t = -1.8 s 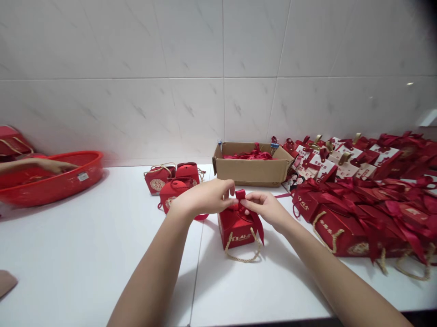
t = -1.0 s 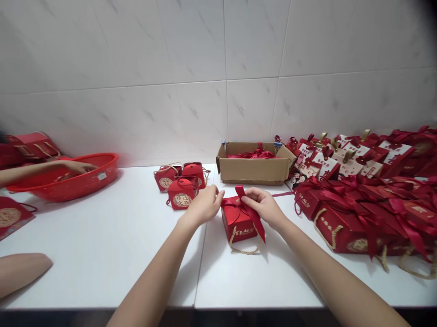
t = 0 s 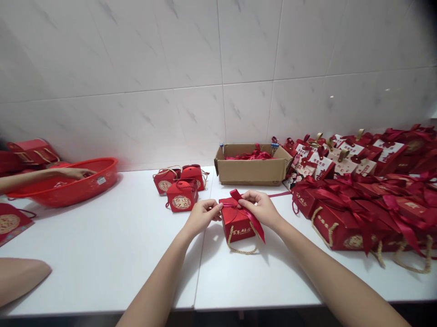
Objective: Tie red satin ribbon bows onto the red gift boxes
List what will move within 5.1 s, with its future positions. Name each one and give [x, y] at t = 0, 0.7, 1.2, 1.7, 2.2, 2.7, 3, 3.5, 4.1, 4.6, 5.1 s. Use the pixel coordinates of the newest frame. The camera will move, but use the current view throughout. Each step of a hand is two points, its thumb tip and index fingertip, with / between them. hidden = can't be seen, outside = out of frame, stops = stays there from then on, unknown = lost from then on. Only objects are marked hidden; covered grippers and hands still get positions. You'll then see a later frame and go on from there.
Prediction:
red gift box with gold rope handle: [239, 223] [239, 224] [239, 224] [238, 225] [237, 226] [236, 226] [235, 227] [236, 226] [233, 227] [233, 228] [235, 232]
red satin ribbon: [237, 203] [233, 203] [232, 200] [232, 204] [232, 204] [232, 203] [232, 203] [233, 204] [233, 207] [234, 216] [234, 216]
left hand: [226, 205]/[218, 215] [224, 203]/[223, 205] [231, 185]/[235, 183] [232, 197]/[230, 203] [234, 205]/[230, 202] [235, 205]/[230, 204] [233, 206]/[229, 208] [227, 206]/[231, 207] [231, 206]/[223, 213] [231, 213]/[232, 212] [232, 214]/[238, 215]
right hand: [239, 200]/[240, 203] [237, 200]/[234, 201] [234, 204]/[230, 209] [235, 203]/[232, 205] [236, 203]/[236, 205] [237, 204]/[235, 195] [238, 207]/[232, 205] [237, 205]/[236, 210] [233, 205]/[232, 216] [235, 212]/[232, 215] [242, 220]/[233, 223]

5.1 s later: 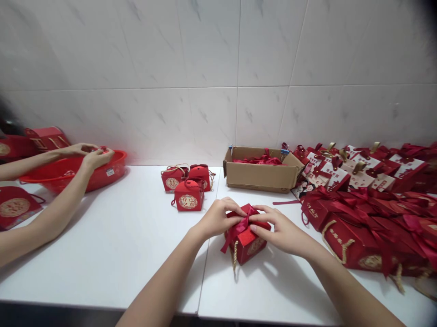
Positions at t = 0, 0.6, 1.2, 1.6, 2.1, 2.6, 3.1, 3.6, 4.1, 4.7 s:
left hand: [242, 219]/[249, 219] [240, 217]/[247, 218] [244, 218]/[245, 216] [245, 214]/[245, 211] [243, 212]/[247, 210] [243, 219]/[248, 218] [245, 224]/[246, 222] [243, 225]/[248, 221] [244, 223]/[246, 223] [245, 223]/[242, 222]
right hand: [254, 225]/[244, 227] [263, 221]/[257, 214] [249, 214]/[249, 214] [255, 217]/[246, 223] [256, 216]/[245, 224] [256, 218]/[249, 229] [256, 220]/[248, 230] [256, 217]/[253, 217] [258, 224]/[259, 223] [257, 222]/[250, 223]

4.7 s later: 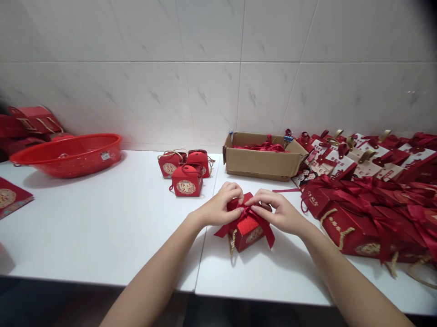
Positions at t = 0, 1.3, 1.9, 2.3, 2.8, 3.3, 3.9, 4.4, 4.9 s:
red satin ribbon: [246, 210] [252, 205] [252, 206] [253, 210] [248, 212] [236, 211] [245, 212] [251, 214] [251, 213]
left hand: [242, 210]/[240, 209] [252, 203]/[233, 207] [253, 205]/[232, 207] [252, 209]/[232, 208] [252, 207]/[242, 211] [243, 197]/[246, 210] [246, 208]/[242, 208] [249, 216]/[244, 211] [252, 208]/[240, 209]
right hand: [255, 208]/[247, 209] [257, 198]/[255, 200] [260, 194]/[262, 192] [271, 226]/[268, 226] [257, 237]/[251, 247] [236, 244]/[234, 233] [245, 234]/[234, 232] [263, 235]/[253, 229] [258, 203]/[269, 213]

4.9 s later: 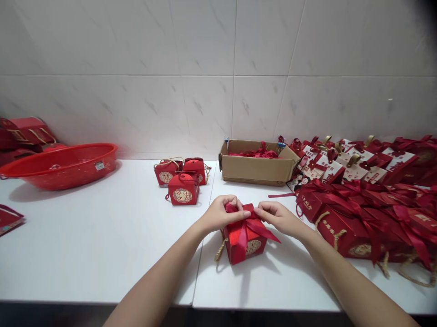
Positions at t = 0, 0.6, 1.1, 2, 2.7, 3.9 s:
left hand: [249, 215]/[237, 216] [250, 220]/[230, 212] [244, 203]/[234, 214] [243, 207]/[232, 213] [242, 208]/[230, 213] [217, 180]/[229, 183]
right hand: [254, 209]/[265, 219] [260, 198]/[268, 211] [257, 203]/[257, 210] [246, 219]/[249, 222] [250, 222]/[254, 227] [277, 236]/[256, 190]

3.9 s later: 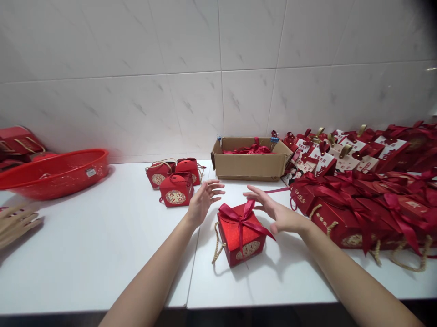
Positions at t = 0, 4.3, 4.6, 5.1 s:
red gift box with red cord handle: [176, 192] [201, 186] [232, 196] [233, 194]
left hand: [206, 180]/[220, 182] [208, 191]/[182, 176] [232, 208]/[217, 180] [227, 202]/[220, 180]
right hand: [266, 234]/[247, 188] [251, 189]/[256, 177] [261, 166]/[263, 157] [273, 141]/[270, 143]

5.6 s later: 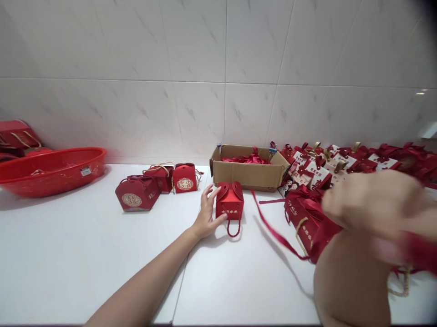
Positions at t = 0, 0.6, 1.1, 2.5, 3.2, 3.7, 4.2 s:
red satin ribbon: [280, 238] [277, 272] [277, 270] [245, 200] [252, 199] [252, 208] [247, 204]
left hand: [226, 212]/[220, 188] [221, 182]/[224, 182] [230, 191]/[235, 191] [232, 189]/[225, 190] [221, 186]/[221, 185] [222, 191]/[225, 187] [224, 180]/[222, 183]
right hand: [322, 205]/[309, 215] [244, 183]/[241, 182] [244, 185]/[243, 181] [255, 157]/[251, 160] [234, 176]/[235, 181] unknown

